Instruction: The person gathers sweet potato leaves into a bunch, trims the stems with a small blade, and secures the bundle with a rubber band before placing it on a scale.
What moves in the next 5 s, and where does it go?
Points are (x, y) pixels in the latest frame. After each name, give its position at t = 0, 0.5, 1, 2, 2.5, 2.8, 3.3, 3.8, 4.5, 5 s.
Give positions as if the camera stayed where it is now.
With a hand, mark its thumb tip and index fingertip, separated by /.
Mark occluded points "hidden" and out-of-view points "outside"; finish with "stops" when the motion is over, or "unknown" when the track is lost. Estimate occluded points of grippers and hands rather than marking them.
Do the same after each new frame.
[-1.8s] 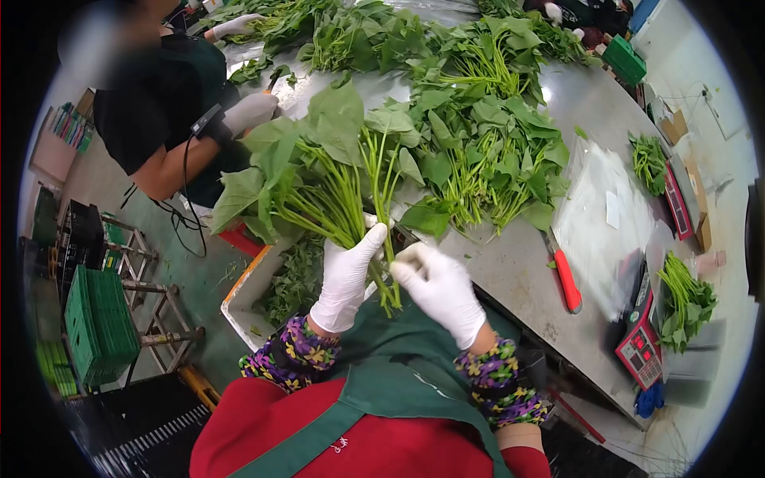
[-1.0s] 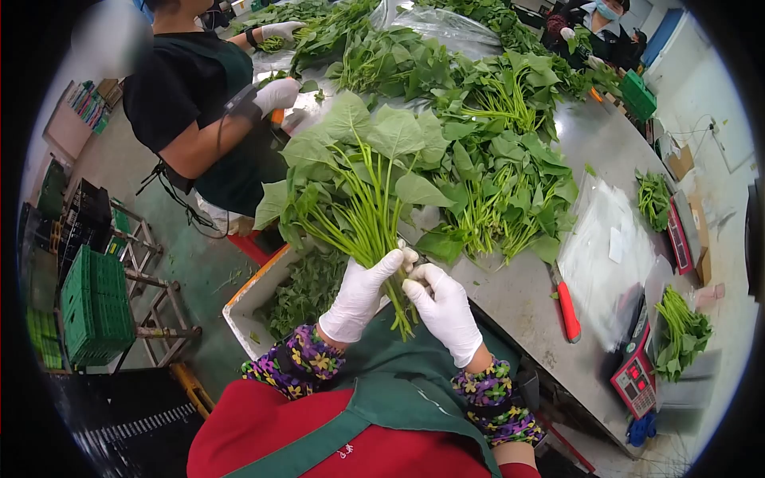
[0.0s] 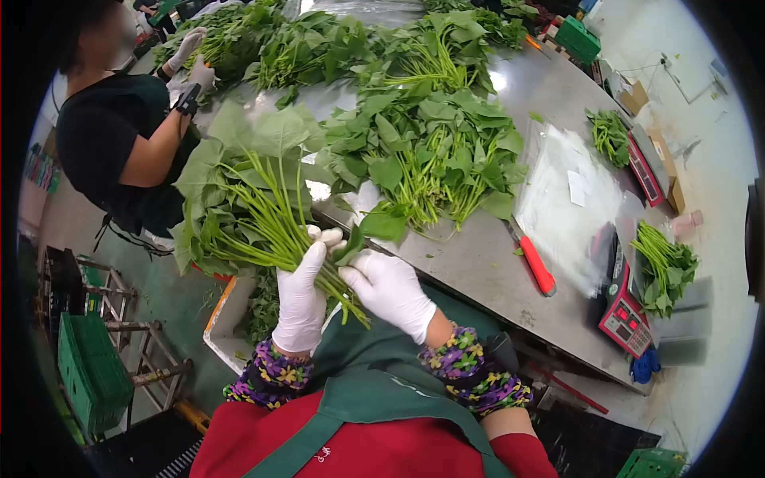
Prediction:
bunch of sweet potato leaves: (265, 209) (268, 215) (280, 209) (272, 216) (274, 219) (271, 219) (273, 217) (280, 218) (339, 187) (331, 190)
left hand: (319, 242)/(311, 226) (299, 241)/(304, 230) (305, 241)/(315, 237) (318, 251)/(323, 244) (315, 243)/(320, 240) (313, 240)/(318, 239) (326, 246)/(326, 245) (334, 245)/(332, 244) (385, 236)/(379, 229) (348, 249)/(373, 233)
right hand: (346, 270)/(354, 266) (411, 206)/(422, 198) (437, 191)/(444, 190) (489, 126)/(484, 142) (475, 192)/(477, 205) (482, 220)/(484, 223) (418, 191)/(431, 193) (452, 204)/(453, 210) (385, 273)/(382, 266) (316, 274)/(319, 252)

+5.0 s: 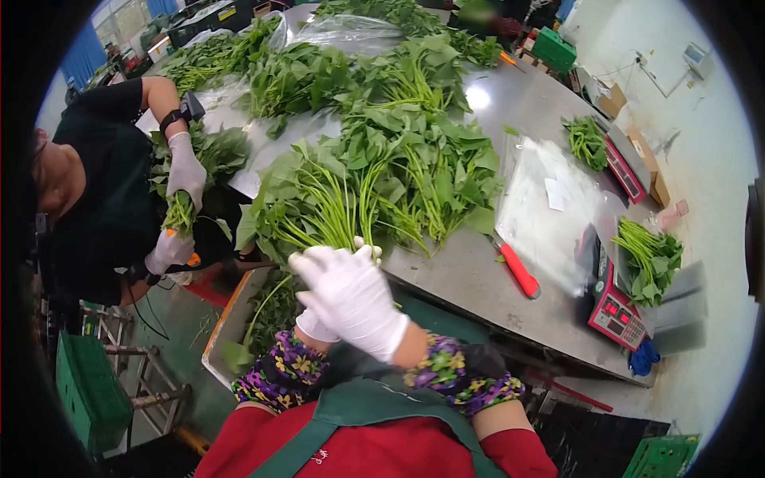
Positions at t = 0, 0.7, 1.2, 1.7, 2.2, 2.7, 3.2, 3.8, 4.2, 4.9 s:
bunch of sweet potato leaves: (323, 209) (259, 217) (293, 216) (246, 232) (250, 230) (279, 215) (280, 213) (291, 219) (286, 224) (277, 222)
sweet potato sprig: hidden (439, 172) (349, 185) (295, 190) (320, 193) (328, 203) (335, 207) (347, 198) (338, 202) (304, 208)
left hand: (340, 259)/(362, 246) (319, 251)/(312, 245) (345, 258)/(337, 252) (307, 255)/(299, 250) (316, 251)/(311, 248) (341, 265)/(330, 255) (341, 264)/(332, 257) (338, 264)/(336, 256) (338, 261)/(335, 254) (332, 254)/(327, 249)
right hand: (313, 284)/(315, 264) (439, 201)/(451, 189) (351, 249)/(352, 252) (349, 261)/(360, 248) (343, 276)/(347, 276) (343, 249)/(347, 242) (349, 251)/(350, 245) (351, 250)/(348, 247) (357, 245)/(364, 245) (355, 273)/(351, 275)

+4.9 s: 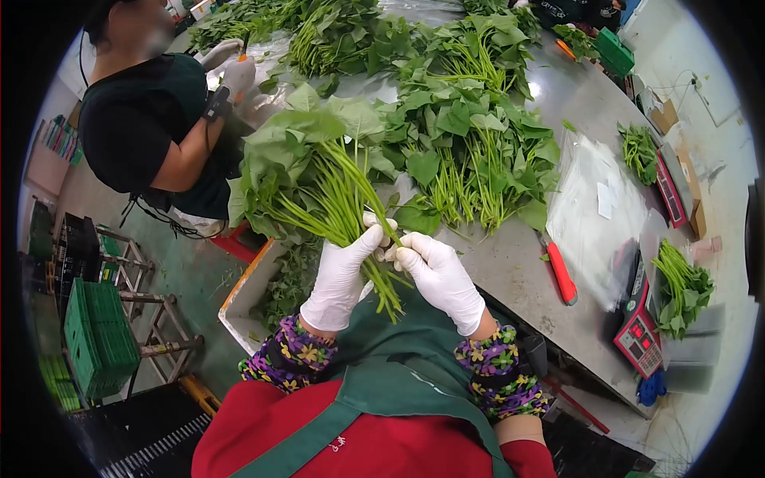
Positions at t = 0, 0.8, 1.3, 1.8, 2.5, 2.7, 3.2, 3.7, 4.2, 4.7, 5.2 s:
bunch of sweet potato leaves: (320, 185) (316, 193) (311, 183) (305, 183) (298, 176) (346, 151) (383, 137) (353, 165) (355, 175) (310, 170) (261, 176)
sweet potato sprig: (353, 173) (428, 149) (345, 175) hidden hidden hidden hidden hidden hidden hidden hidden
sweet potato sprig with broad leaves: hidden hidden hidden hidden hidden hidden (506, 180) (552, 108) (456, 125) (407, 124) (302, 123)
left hand: (378, 228)/(372, 221) (369, 220)/(372, 213) (370, 224)/(368, 212) (336, 224)/(343, 214) (353, 219)/(353, 205) (376, 208)/(388, 193) (408, 184)/(414, 183) (385, 210)/(391, 200) (420, 217)/(414, 205) (385, 218)/(373, 198) (317, 195)/(311, 187)
right hand: (400, 252)/(394, 253) (418, 240)/(417, 238) (391, 263)/(398, 257) (388, 259)/(390, 258) (380, 262)/(386, 260) (398, 260)/(405, 259) (502, 220)/(510, 223) (554, 186)/(542, 205) (444, 239)/(435, 262) (388, 208)/(395, 214) (382, 224)/(394, 220)

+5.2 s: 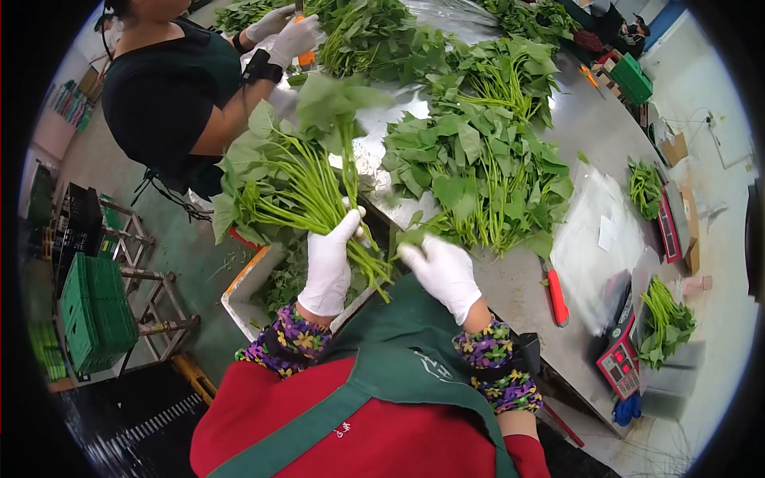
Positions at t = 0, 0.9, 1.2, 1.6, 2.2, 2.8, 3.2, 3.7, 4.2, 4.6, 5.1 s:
bunch of sweet potato leaves: (299, 185) (341, 190) (340, 182) (341, 183) (348, 230) (334, 191) (335, 194) (338, 193) (332, 190) (350, 193) (355, 195)
sweet potato sprig with broad leaves: (344, 137) (425, 157) (404, 149) (408, 153) (422, 172) (393, 160) (392, 167) (384, 170) (376, 173) (401, 179) (403, 184)
left hand: (353, 211)/(346, 201) (400, 239)/(393, 220) (393, 225)/(386, 208) (399, 230)/(388, 210) (386, 235)/(378, 223) (393, 235)/(382, 221) (393, 238)/(386, 223) (386, 230)/(381, 219) (376, 220)/(374, 213) (393, 233)/(388, 223) (395, 236)/(392, 230)
right hand: (411, 244)/(420, 240) (411, 221)/(416, 215) (417, 235)/(425, 219) (405, 248)/(407, 250) (406, 244)/(403, 254) (403, 257)/(408, 255) (405, 259)/(400, 261) (404, 260)/(402, 260) (404, 264)/(405, 262) (408, 250)/(410, 246) (408, 250)/(414, 251)

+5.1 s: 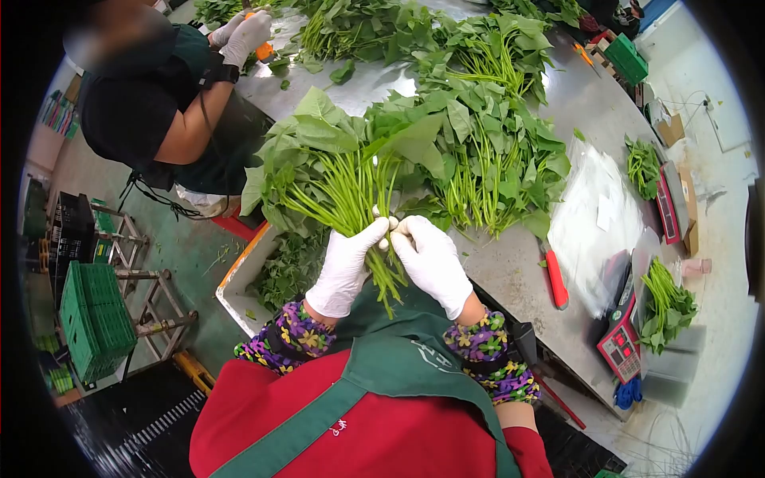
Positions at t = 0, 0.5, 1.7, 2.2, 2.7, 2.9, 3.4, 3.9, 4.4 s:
bunch of sweet potato leaves: (338, 179) (327, 185) (333, 185) (330, 186) (317, 175) (315, 175) (309, 177) (319, 164) (351, 172)
sweet potato sprig with broad leaves: (388, 165) (375, 170) (374, 169) (373, 169) (360, 152) (361, 151) (378, 149) (354, 139) hidden
left hand: (383, 221)/(379, 214) (380, 219)/(374, 211) (376, 216)/(372, 206) (373, 213)/(368, 205) (366, 209)/(360, 200) (365, 211)/(359, 199) (366, 209)/(364, 199) (349, 214)/(358, 191) (398, 244)/(392, 214)
right hand: (396, 235)/(404, 235) (393, 255)/(404, 247) (393, 247)/(397, 240) (403, 238)/(407, 235) (392, 253)/(395, 251) (402, 243)/(407, 244) (401, 238)/(405, 236) (392, 246)/(396, 246) (399, 225)/(405, 202)

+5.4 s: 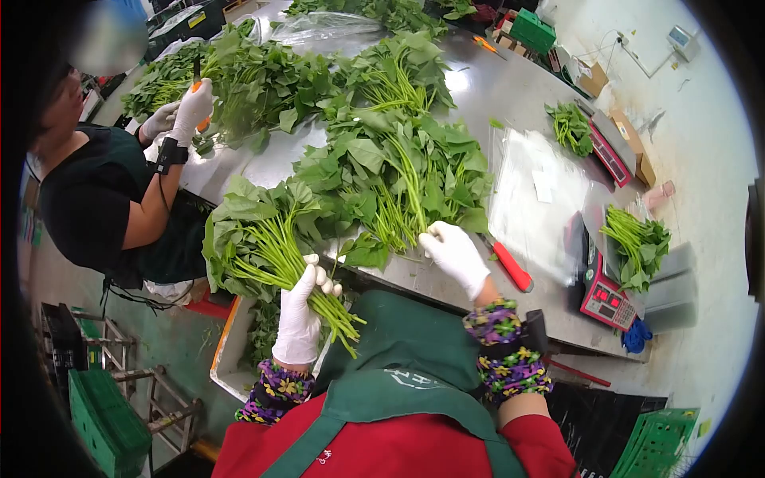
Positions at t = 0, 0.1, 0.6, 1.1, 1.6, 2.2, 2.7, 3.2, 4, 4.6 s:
bunch of sweet potato leaves: (269, 245) (266, 246) (278, 244) (290, 238) (219, 268) (270, 241) (278, 246) (274, 248) (279, 244) (255, 262)
long-stemmed sweet potato sprig: (406, 177) (415, 156) (364, 199) (368, 195) (385, 171) (329, 193) (326, 204) (369, 182) (340, 182) (271, 221)
left hand: (310, 266)/(312, 259) (308, 267)/(309, 259) (351, 268)/(340, 258) (355, 275)/(343, 263) (271, 278)/(265, 274) (340, 270)/(329, 258) (345, 274)/(334, 262) (345, 273)/(333, 261) (345, 279)/(334, 267) (311, 265)/(302, 256)
right hand: (426, 238)/(436, 233) (440, 223)/(438, 227) (372, 280)/(380, 277) (366, 259)/(369, 270) (389, 242)/(392, 253) (355, 268)/(361, 277) (362, 251)/(364, 240) (352, 258)/(348, 256) (349, 257)/(342, 253) (347, 262)/(334, 263)

